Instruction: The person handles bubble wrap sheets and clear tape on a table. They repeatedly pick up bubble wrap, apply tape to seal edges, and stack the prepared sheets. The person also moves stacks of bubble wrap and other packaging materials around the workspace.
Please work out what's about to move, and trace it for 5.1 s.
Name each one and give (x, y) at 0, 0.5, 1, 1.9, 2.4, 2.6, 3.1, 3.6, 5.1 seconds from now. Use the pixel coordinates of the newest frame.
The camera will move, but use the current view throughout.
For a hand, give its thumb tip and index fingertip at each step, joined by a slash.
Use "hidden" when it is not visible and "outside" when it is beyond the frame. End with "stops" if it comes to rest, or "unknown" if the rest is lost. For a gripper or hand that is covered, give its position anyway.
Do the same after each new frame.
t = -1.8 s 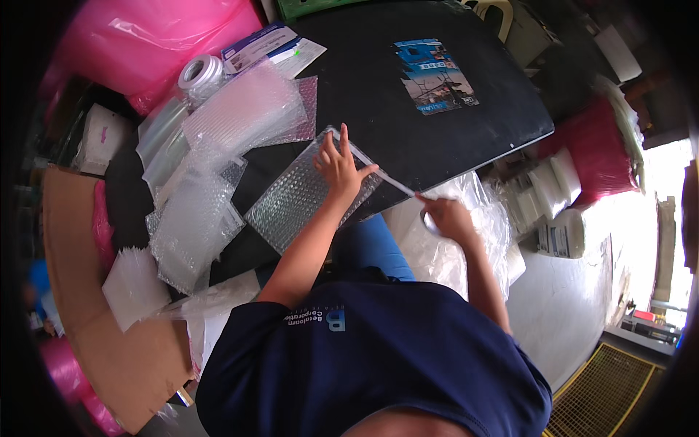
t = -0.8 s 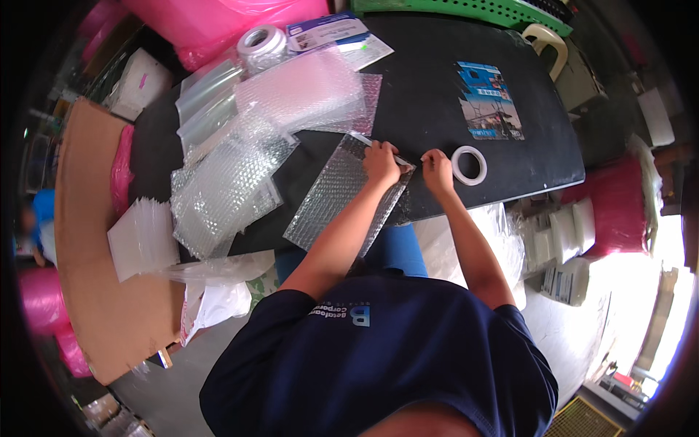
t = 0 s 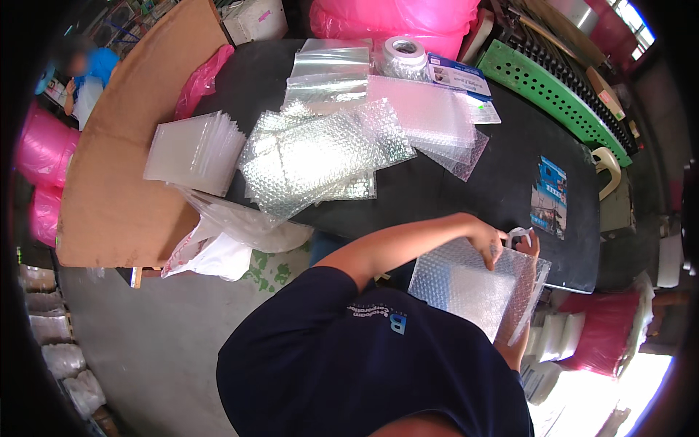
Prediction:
white tape roll: (520, 238) (514, 237) (513, 237) (508, 230) (495, 238) (498, 247) (507, 250) (558, 299) hidden
clear bubble wrap pouch: (477, 286) (484, 270) (397, 177) (334, 152) stops
clear bubble wrap pouch: (422, 110) (422, 110) (422, 110) (422, 110) (422, 110) (422, 110) (418, 98) (522, 188) (440, 215)
left hand: (484, 269)/(490, 259) (498, 256)/(503, 245) (394, 149)/(385, 134) (405, 147)/(400, 115) (469, 199)/(467, 196) (464, 192)/(469, 170) (426, 111)/(427, 106) (516, 219)/(525, 213) (488, 182)/(499, 180)
right hand: (530, 236)/(526, 228) (528, 240)/(526, 235) (537, 205)/(529, 216) (527, 202)/(510, 210) (514, 215)/(506, 218) (503, 242)/(513, 222) (521, 253)/(527, 248) (561, 310)/(564, 309) (489, 291)/(486, 277)

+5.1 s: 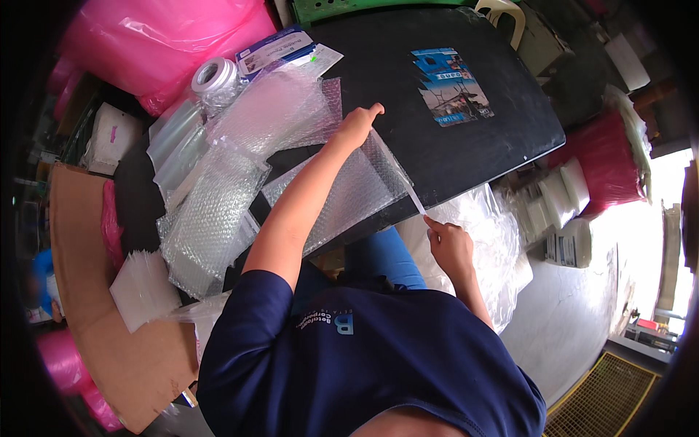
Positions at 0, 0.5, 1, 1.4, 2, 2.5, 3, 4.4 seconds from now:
clear bubble wrap pouch: (341, 191) (342, 190) (342, 191) (340, 192) (334, 189) (333, 197) (326, 196) (313, 199)
left hand: (370, 121)/(380, 111) (364, 121)/(366, 109) (362, 121)/(366, 113) (369, 135)/(371, 127) (397, 169)/(367, 134) (399, 178)/(390, 162) (390, 174)/(393, 165) (372, 197)/(383, 180)
right hand: (437, 231)/(426, 219) (435, 226)/(426, 214) (435, 226)/(427, 214) (436, 222)/(428, 212) (437, 224)/(429, 211) (452, 164)/(443, 158) (402, 170)/(403, 167) (421, 174)/(424, 152)

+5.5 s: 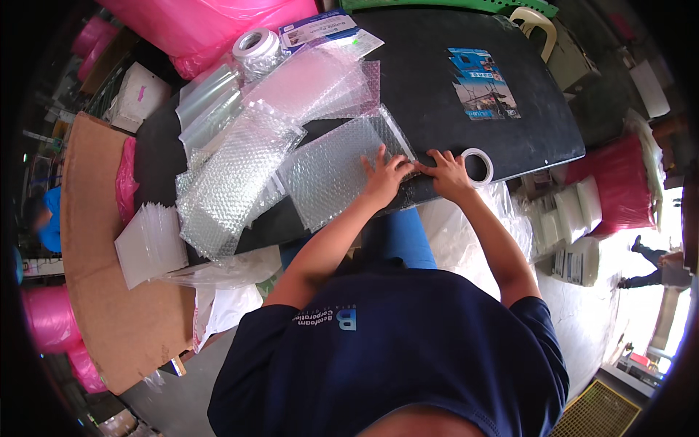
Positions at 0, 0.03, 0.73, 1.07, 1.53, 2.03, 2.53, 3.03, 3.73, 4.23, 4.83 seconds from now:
white tape roll: (475, 167) (475, 167) (469, 168) (469, 169) (472, 174) (474, 170) (491, 200) (479, 225) hidden hidden hidden
clear bubble wrap pouch: (344, 167) (344, 167) (99, 205) (232, 173) stops
left hand: (394, 177)/(411, 168) (394, 176)/(409, 165) (115, 286)/(95, 272) (312, 154)/(300, 139) (469, 165)/(470, 159) (441, 148)/(440, 143) (431, 165)/(434, 159) (427, 132)/(429, 121) (423, 125)/(428, 105) (418, 123)/(425, 105) (420, 124)/(427, 111)
right hand: (437, 177)/(417, 166) (437, 177)/(417, 167) (475, 156)/(473, 147) (472, 156)/(468, 147) (479, 159)/(472, 149) (488, 166)/(491, 150) (504, 199)/(504, 183) (481, 222)/(478, 210) (474, 214)/(470, 202) (475, 209)/(468, 200) (473, 207)/(467, 199)

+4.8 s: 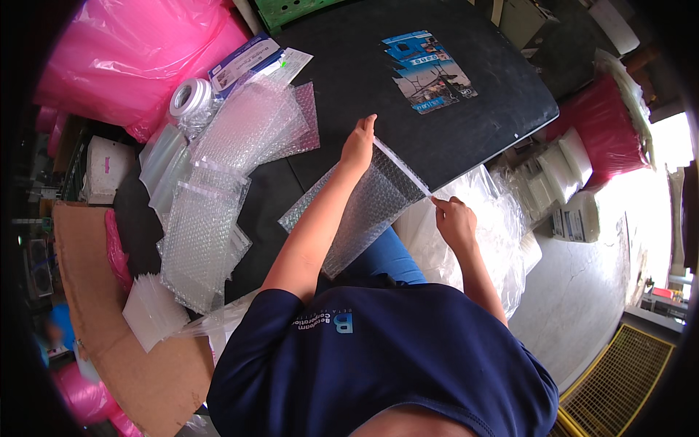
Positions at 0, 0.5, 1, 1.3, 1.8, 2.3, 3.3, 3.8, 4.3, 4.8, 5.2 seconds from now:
white tape roll: hidden hidden hidden hidden (425, 163) (428, 156) (444, 158) (429, 172) stops
clear bubble wrap pouch: (355, 203) (353, 203) (346, 204) (345, 204) (303, 203) (299, 203) (296, 208) (269, 248) (204, 241) hidden hidden
bundle of large bubble wrap pouches: hidden hidden hidden hidden hidden hidden hidden hidden hidden (219, 224) (201, 173)
left hand: (369, 133)/(373, 117) (373, 138)/(371, 138) (407, 172)/(376, 143) (423, 189)/(405, 166) (369, 167)/(365, 163) (374, 171)/(366, 163) (355, 186)/(328, 155) (285, 212)/(270, 192) (207, 236)/(180, 218) (211, 232)/(194, 215) (194, 236)/(157, 207)
right hand: (442, 208)/(434, 200) (440, 207)/(432, 200) (441, 212)/(433, 203) (442, 214)/(433, 205) (410, 148)/(405, 146) (381, 176)/(380, 173) (409, 161)/(426, 147) (353, 182)/(360, 162) (226, 210)/(256, 179) (236, 207)/(234, 202) (259, 194)/(260, 149)

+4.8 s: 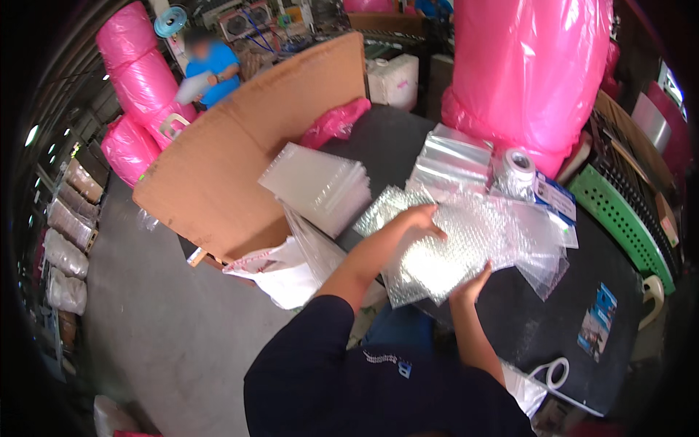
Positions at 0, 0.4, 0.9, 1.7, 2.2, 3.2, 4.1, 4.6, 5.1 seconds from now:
bundle of large bubble wrap pouches: (453, 246) (555, 248) (549, 317) (559, 307) (556, 313) (551, 309) stops
stack of small bubble wrap pouches: (315, 184) (315, 184) (315, 184) (318, 179) (325, 153) (301, 139) (307, 181) (312, 177) (319, 183)
left hand: (443, 240)/(436, 211) (517, 260)/(515, 211) (483, 299)/(490, 272) (308, 187)/(283, 199) (318, 157)/(315, 157) (273, 155)/(282, 149) (299, 185)/(278, 188) (304, 180)/(281, 189) (350, 178)/(311, 170)
right hand: (491, 263)/(479, 253) (544, 291)/(564, 276) (532, 343)/(547, 330) (545, 333)/(555, 319) (541, 339)/(552, 328) (538, 339)/(552, 325) (535, 336)/(548, 323) (537, 341)/(549, 329) (531, 339)/(542, 328)

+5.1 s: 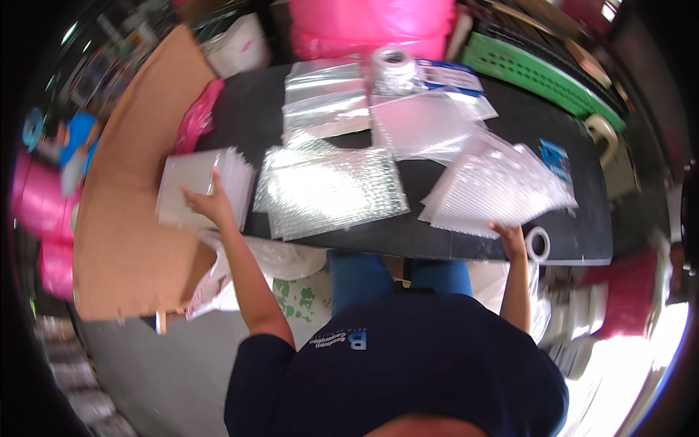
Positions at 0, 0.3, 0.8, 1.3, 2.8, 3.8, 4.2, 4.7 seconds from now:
bundle of large bubble wrap pouches: (494, 188) (499, 195) (487, 195) (483, 215) (480, 212) (489, 180) (440, 215) (294, 179)
left hand: (220, 169)/(185, 185) (463, 219)/(446, 162) (463, 223)/(448, 195) (455, 238)/(440, 211) (448, 243)/(435, 215) (458, 222)/(433, 179) (394, 244)/(385, 210) (328, 232)/(291, 225)
right hand: (491, 225)/(497, 209) (487, 226)/(502, 204) (506, 227)/(529, 211) (508, 239)/(531, 223) (495, 245)/(519, 211) (511, 201)/(520, 178) (495, 212)/(511, 165) (380, 191)/(379, 178)

